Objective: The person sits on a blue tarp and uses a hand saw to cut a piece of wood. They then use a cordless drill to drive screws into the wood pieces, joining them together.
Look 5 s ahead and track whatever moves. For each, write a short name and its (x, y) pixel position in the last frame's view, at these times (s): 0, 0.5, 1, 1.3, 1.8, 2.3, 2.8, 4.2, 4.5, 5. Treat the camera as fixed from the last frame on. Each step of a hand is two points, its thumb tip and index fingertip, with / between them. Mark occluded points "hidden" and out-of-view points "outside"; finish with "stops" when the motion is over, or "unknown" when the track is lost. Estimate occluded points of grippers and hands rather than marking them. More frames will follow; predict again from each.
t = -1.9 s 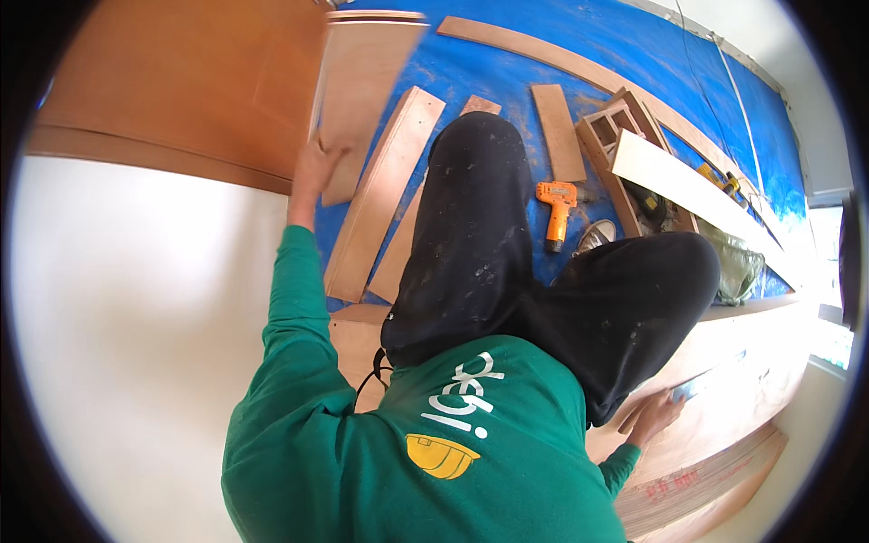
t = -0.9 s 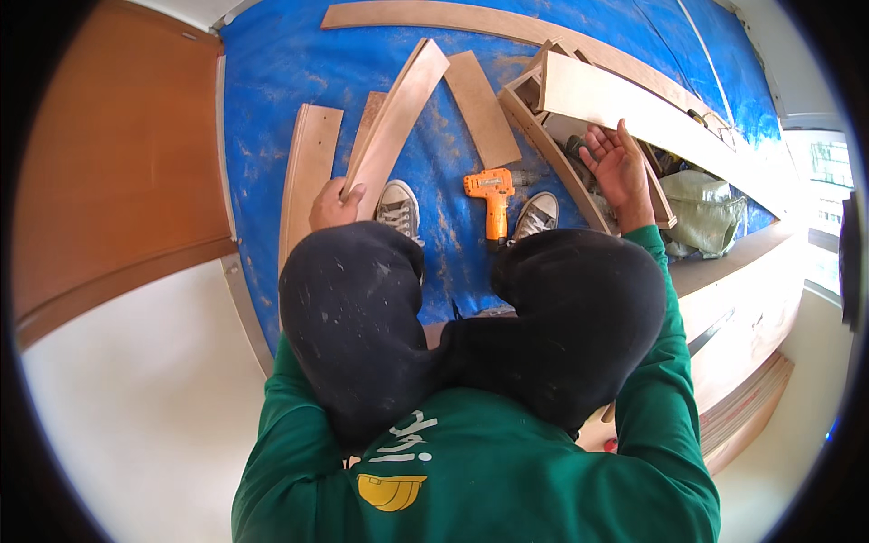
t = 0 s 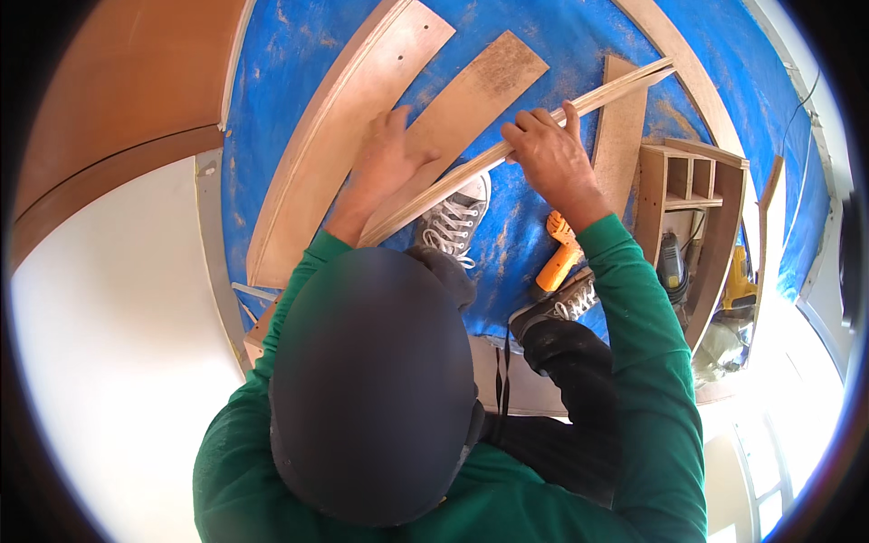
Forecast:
doubled pair of plywood strips: (500, 155) (504, 197) (490, 165) (501, 161) (512, 159) (471, 205) (471, 201) (538, 242) stops
plywood strip with a dark dusty end: (428, 143) (439, 143) (441, 116) (445, 104) stops
orange cordless drill: (562, 242) (562, 242) (562, 242) (562, 242) (562, 242) (562, 242) (562, 242) (714, 521) (734, 486) outside
left hand: (443, 157)/(417, 115) (432, 171)/(422, 146) (439, 134)/(431, 112) (431, 127)/(424, 100) (470, 178)/(454, 142) (403, 229)/(395, 214) (496, 191)/(491, 161) (547, 126)/(549, 89) (629, 201)/(645, 168) (629, 195)/(631, 171)
right hand: (518, 151)/(515, 141) (511, 203)/(512, 192) (474, 180)/(474, 160) (469, 182)/(470, 157) (478, 182)/(474, 161) (636, 153)/(639, 151) (608, 171)/(610, 174) (689, 493)/(703, 458) (710, 498)/(715, 478) (725, 521)/(736, 498)

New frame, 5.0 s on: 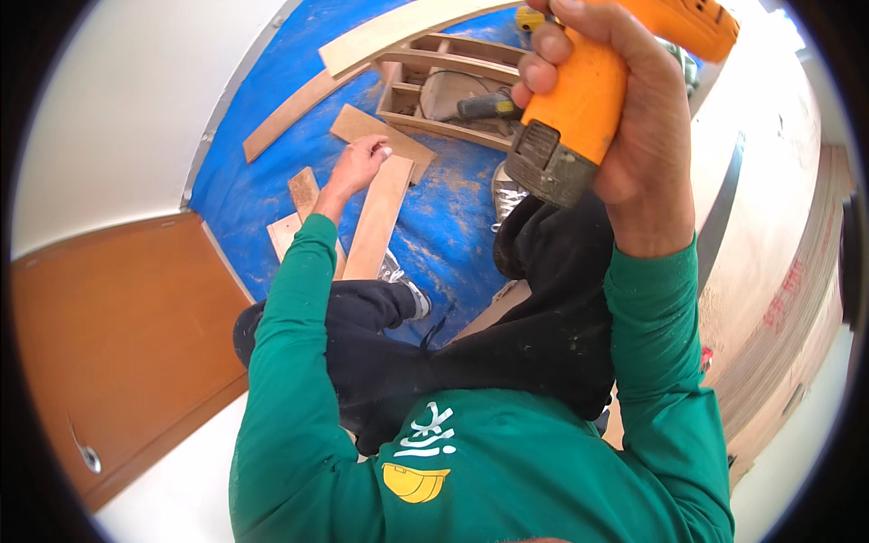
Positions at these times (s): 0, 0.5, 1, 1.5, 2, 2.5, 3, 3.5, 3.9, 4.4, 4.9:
orange cordless drill: (611, 48) (556, 40) outside outside (310, 33) (585, 47) (572, 35) (489, 92) (325, 128) (329, 171) (367, 168)
small dark screw: hidden hidden hidden hidden hidden hidden (382, 93) (336, 126) (377, 179) (410, 163) (415, 157)
left hand: (388, 154)/(384, 144) (395, 127)/(399, 120) (417, 110)/(415, 103) (421, 108)/(418, 102) (400, 100)/(398, 96) (401, 95)/(390, 91) (386, 97)/(381, 92) (335, 128)/(338, 124) (380, 176)/(381, 172) (409, 162)/(411, 161) (413, 157)/(416, 154)
right hand: outside (568, 17)/(545, 30) (506, 18)/(488, 19) (428, 26)/(416, 21) (407, 102)/(398, 106) outside/(531, 4) (537, 4)/(496, 7) (496, 92)/(462, 79) (425, 135)/(447, 125) (432, 189)/(451, 182) (449, 186)/(460, 176)

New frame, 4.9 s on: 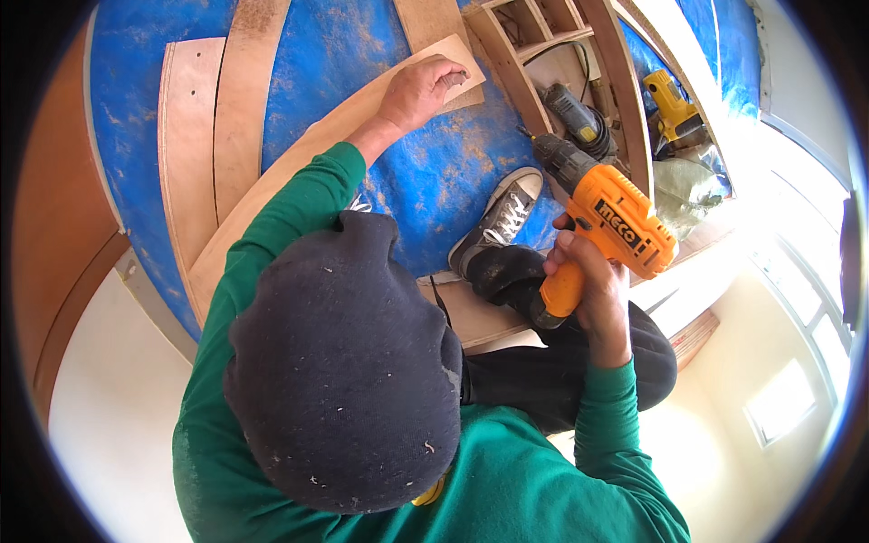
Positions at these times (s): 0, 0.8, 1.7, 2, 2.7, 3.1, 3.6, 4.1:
orange cordless drill: (607, 224) (599, 217) (567, 131) (560, 111) (557, 99) (556, 101) (553, 98) (548, 93)
left hand: (461, 76)/(462, 72) (461, 83)/(464, 77) (459, 89)/(469, 80) (462, 91)/(470, 82) (471, 93)/(471, 86) (473, 93)/(473, 86) (459, 89)/(470, 82) (465, 91)/(472, 76)
right hand: (566, 236)/(564, 213) (555, 235)/(555, 212) (536, 156)/(538, 149) (537, 138)/(536, 139) (537, 128)/(536, 127) (538, 131)/(538, 128) (537, 129)/(536, 127) (533, 127)/(529, 117)

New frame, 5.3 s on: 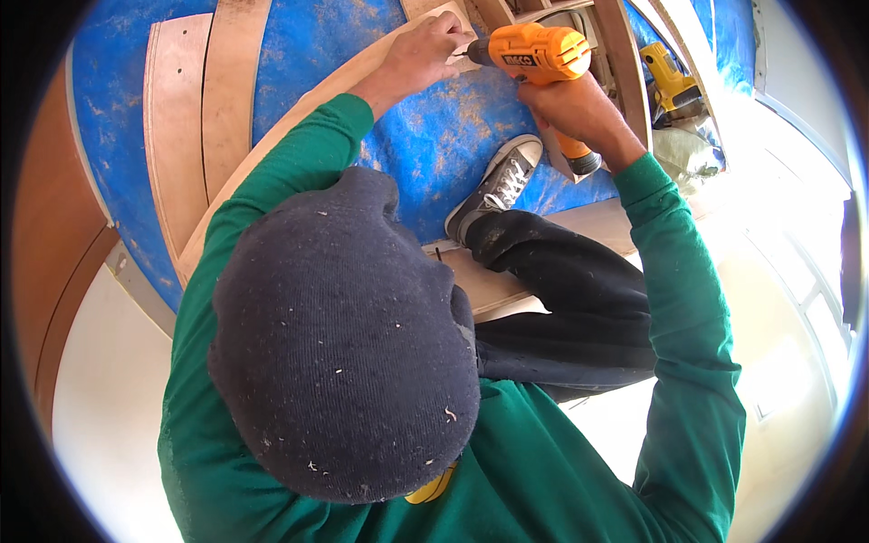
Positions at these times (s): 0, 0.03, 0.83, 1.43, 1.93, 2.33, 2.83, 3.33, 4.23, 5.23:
doubled pair of plywood strips: (299, 117) (299, 117) (345, 87) (381, 84) (326, 89) (326, 89) (326, 89) (326, 89) (252, 61) outside
orange cordless drill: (534, 61) (534, 61) (719, 237) (730, 241) (741, 258) (752, 269) (745, 257) (738, 239) (702, 225) (617, 177)
small dark screw: (456, 54) (456, 54) (456, 42) (455, 32) (449, 69) (449, 69) (449, 69) (449, 69) hidden hidden
left hand: (453, 71)/(475, 39) (453, 71)/(475, 40) (403, 36)/(407, 21) (424, 76)/(433, 8) (461, 14)/(469, 2) outside outside outside outside (446, 30)/(440, 23)
right hand: (525, 91)/(522, 79) (524, 92)/(521, 79) (662, 264)/(666, 217) (684, 258)/(684, 212) (711, 263)/(698, 223) (718, 267)/(702, 235) (711, 255)/(695, 220) (699, 246)/(689, 209) (658, 242)/(657, 192) (577, 193)/(574, 174)

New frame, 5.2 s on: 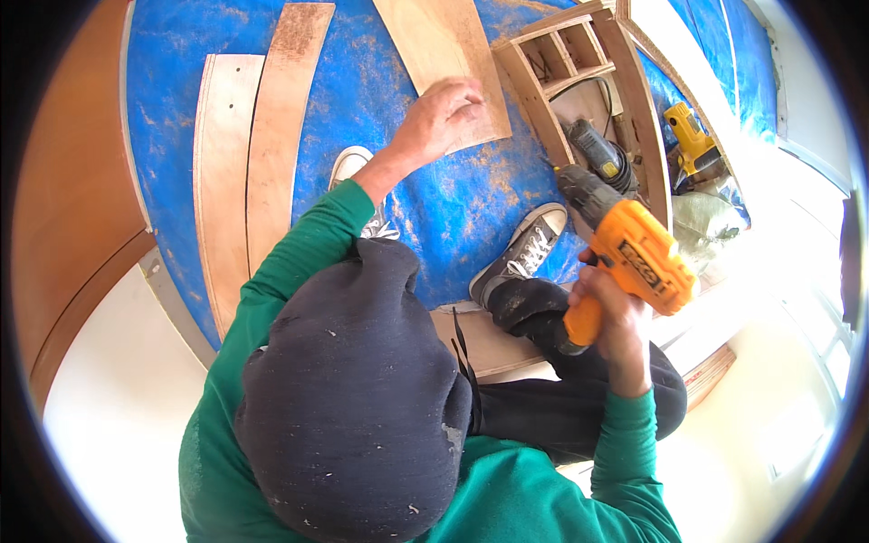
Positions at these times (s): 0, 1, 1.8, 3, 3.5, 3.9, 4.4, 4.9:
orange cordless drill: (627, 255) (601, 240) (578, 177) (559, 111) (556, 114) (555, 111) (544, 117) (616, 311)
left hand: (479, 103)/(474, 95) (468, 91)/(476, 92) (459, 98)/(478, 94) (480, 104)/(487, 96) (484, 106)/(487, 95) (482, 106)/(486, 95) (481, 106)/(488, 93) (539, 56)/(545, 54)
right hand: (588, 271)/(588, 252) (560, 261)/(557, 242) (541, 201)/(540, 189) (545, 141)/(546, 134) (541, 144)/(540, 128) (538, 143)/(537, 126) (540, 143)/(537, 122) (578, 342)/(583, 305)

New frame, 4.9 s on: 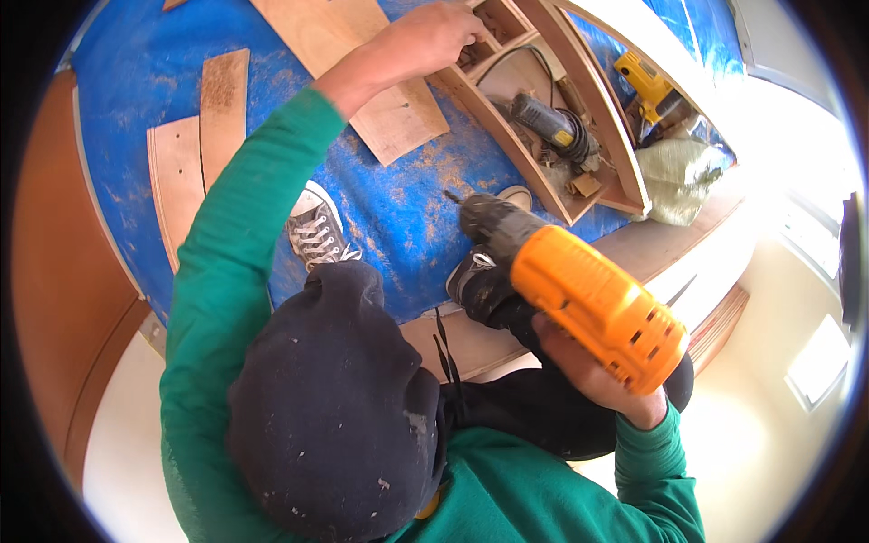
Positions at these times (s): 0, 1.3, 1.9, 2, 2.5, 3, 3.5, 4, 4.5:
doubled pair of plywood strips: (323, 41) (323, 41) (323, 41) (323, 41) (339, 47) (351, 99) (356, 106) stops
orange cordless drill: (577, 299) (573, 285) (593, 303) (598, 299) (597, 290) (594, 273) (578, 262) (580, 254) (586, 251)
small dark screw: (405, 105) (405, 105) (405, 105) (405, 105) (420, 125) (418, 254) stops
small dark screw: hidden hidden hidden hidden hidden (352, 95) (371, 133) (403, 139) (412, 127)
left hand: (455, 41)/(463, 37) (468, 61)/(467, 62) (431, 20)/(432, 18) outside outside (353, 91)/(346, 87) (357, 135)/(357, 131) (394, 134)/(394, 132) (403, 118)/(404, 116)
right hand: (540, 339)/(537, 299) (529, 332)/(526, 308) (546, 341)/(541, 313) (551, 341)/(549, 310) (538, 336)/(540, 300) (535, 305)/(537, 278) (524, 295)/(525, 270) (527, 291)/(528, 266) (532, 289)/(533, 265)

